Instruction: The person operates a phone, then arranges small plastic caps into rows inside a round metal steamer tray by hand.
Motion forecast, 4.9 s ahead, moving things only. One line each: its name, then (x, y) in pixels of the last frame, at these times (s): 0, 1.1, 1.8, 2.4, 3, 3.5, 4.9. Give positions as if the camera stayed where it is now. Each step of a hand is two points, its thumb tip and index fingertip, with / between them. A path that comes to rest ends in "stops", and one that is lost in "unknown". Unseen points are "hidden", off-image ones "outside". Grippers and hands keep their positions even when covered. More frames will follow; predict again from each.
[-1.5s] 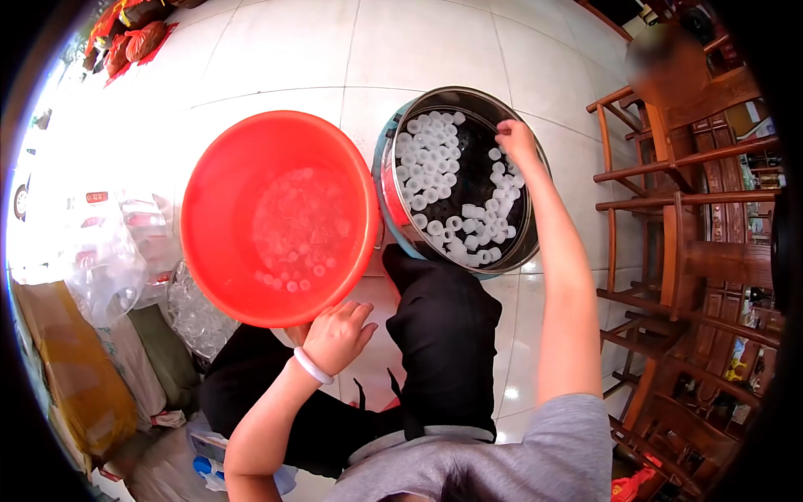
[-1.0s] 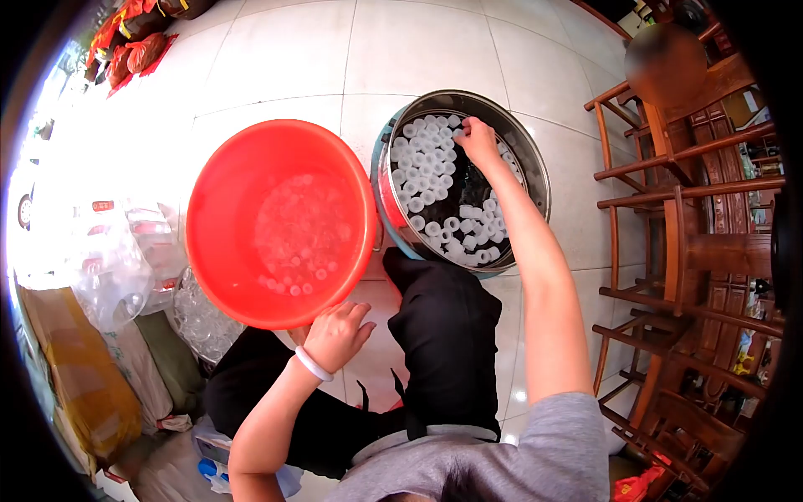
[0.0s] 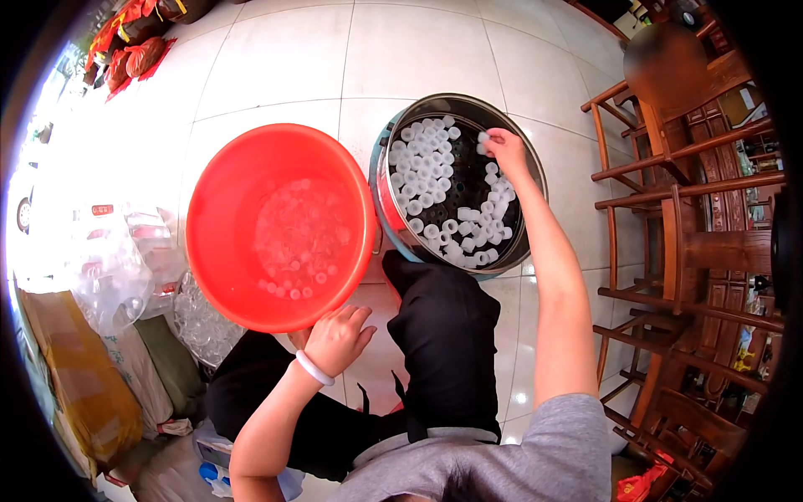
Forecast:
small translucent plastic cap: (484, 138) (465, 142) (457, 143) stops
small translucent plastic cap: (482, 148) (460, 156) stops
small translucent plastic cap: hidden hidden hidden hidden (497, 171) (474, 143) hidden
right hand: (483, 144)/(483, 135) (465, 142)/(468, 135) (449, 117)/(456, 122) (468, 127)/(469, 129) (495, 158)/(493, 152) (472, 147)/(477, 138) (478, 146)/(487, 140)

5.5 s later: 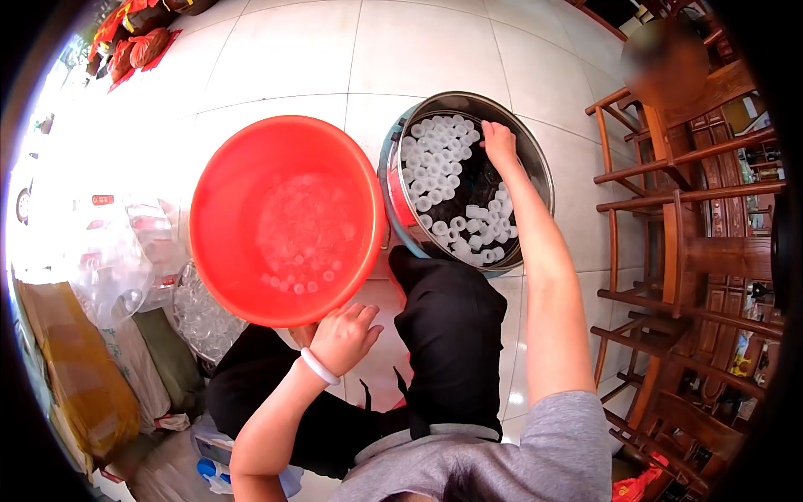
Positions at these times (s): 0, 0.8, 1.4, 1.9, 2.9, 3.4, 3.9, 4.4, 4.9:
small translucent plastic cap: hidden hidden (516, 183) (481, 160) stops
small translucent plastic cap: hidden hidden (505, 184) (482, 174) (489, 172) (494, 173) (498, 180) (473, 165) (472, 161)
right hand: (483, 123)/(483, 130) (475, 153)/(481, 142) (514, 189)/(512, 175) (482, 166)/(478, 159) (484, 164)/(482, 158) (493, 166)/(493, 166) (497, 167)/(500, 166) (476, 164)/(487, 156) (478, 167)/(490, 156)

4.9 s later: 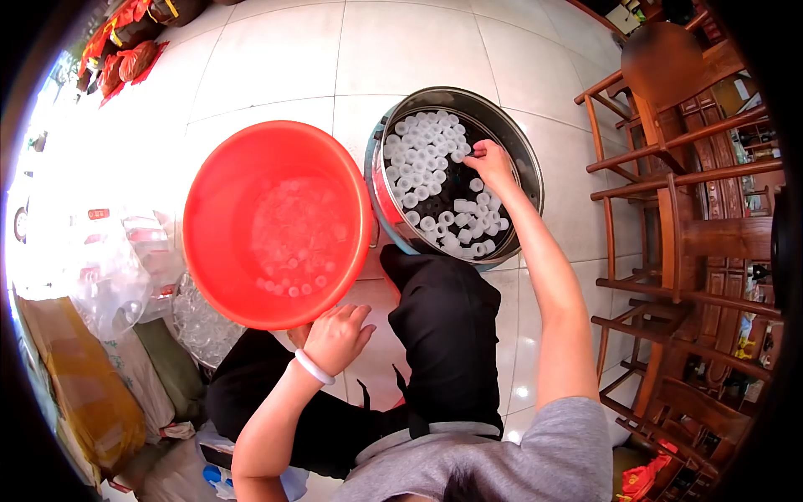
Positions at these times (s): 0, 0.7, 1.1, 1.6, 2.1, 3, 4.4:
small translucent plastic cap: (477, 184) (456, 162) (452, 165) (452, 165) (452, 165) (452, 165) hidden
small translucent plastic cap: hidden (504, 170) (493, 165) (479, 159) (465, 167) (464, 167) hidden
right hand: (464, 161)/(476, 149) (453, 174)/(459, 159) (467, 168)/(473, 152) (476, 164)/(479, 153) (471, 168)/(477, 157) (491, 164)/(492, 159) (462, 171)/(465, 169)

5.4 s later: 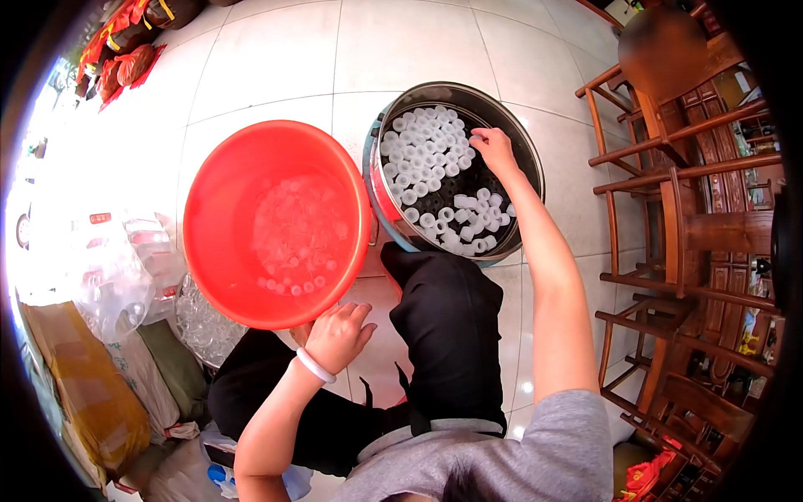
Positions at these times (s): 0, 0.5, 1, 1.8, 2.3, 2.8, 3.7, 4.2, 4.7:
small translucent plastic cap: hidden hidden (472, 180) (498, 173) (498, 173) (498, 173) hidden hidden (496, 179)
small translucent plastic cap: hidden hidden (461, 201) (457, 194) (449, 185) stops
right hand: (472, 140)/(474, 131) (484, 166)/(490, 160) (470, 181)/(476, 175) (457, 197)/(465, 192) (455, 189)/(457, 186) (456, 186)/(457, 187) (465, 190)/(472, 179) (464, 180)/(472, 165) (488, 186)/(494, 173)

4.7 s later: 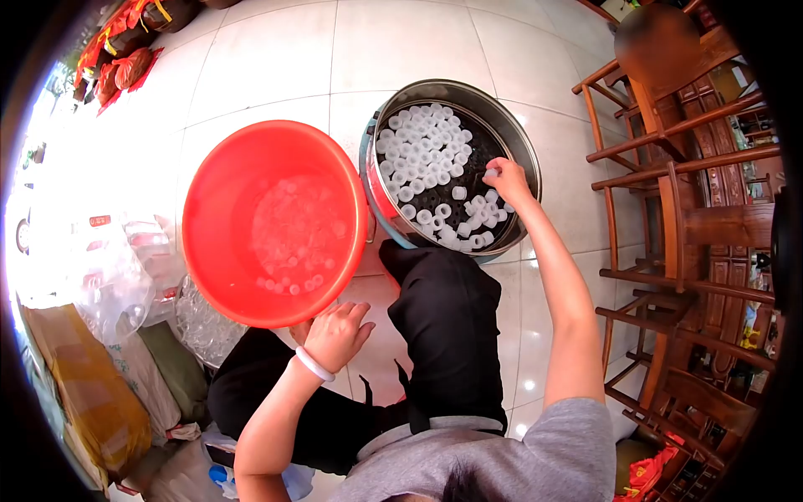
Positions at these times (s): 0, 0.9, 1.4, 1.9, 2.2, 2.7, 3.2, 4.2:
small translucent plastic cap: (492, 174) (468, 169) stops
right hand: (485, 182)/(490, 169) (473, 169)/(475, 163) (459, 198)/(459, 181) (456, 192)/(462, 182) (444, 203)/(462, 201) (451, 202)/(446, 189) (450, 198)/(448, 182) (440, 210)/(454, 194)

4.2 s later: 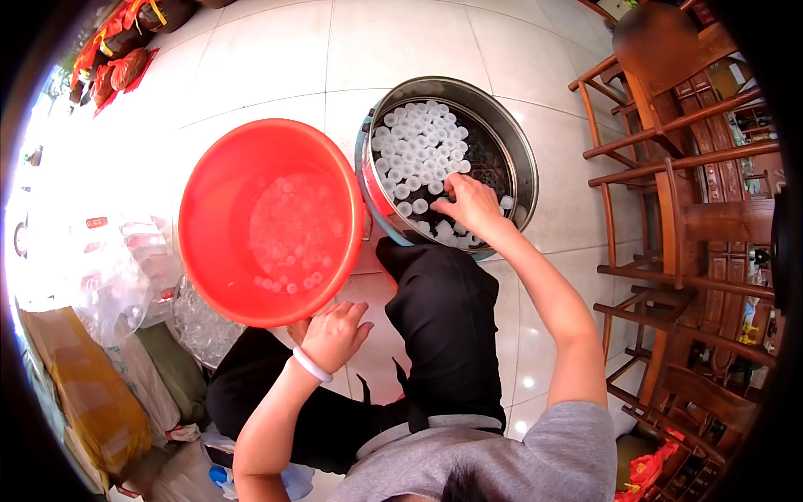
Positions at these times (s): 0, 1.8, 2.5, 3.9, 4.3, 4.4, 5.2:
small translucent plastic cap: hidden hidden hidden (436, 212) (447, 204) (452, 198) (471, 158)
left hand: (369, 327)/(364, 310) (369, 325)/(364, 308) (370, 323)/(366, 306) (352, 321)/(357, 303) stops
right hand: (436, 207)/(450, 191) (441, 195)/(433, 181) (435, 198)/(434, 186) (446, 217)/(442, 206) (448, 211)/(454, 199) (450, 208)/(458, 197) (473, 166)/(473, 150)

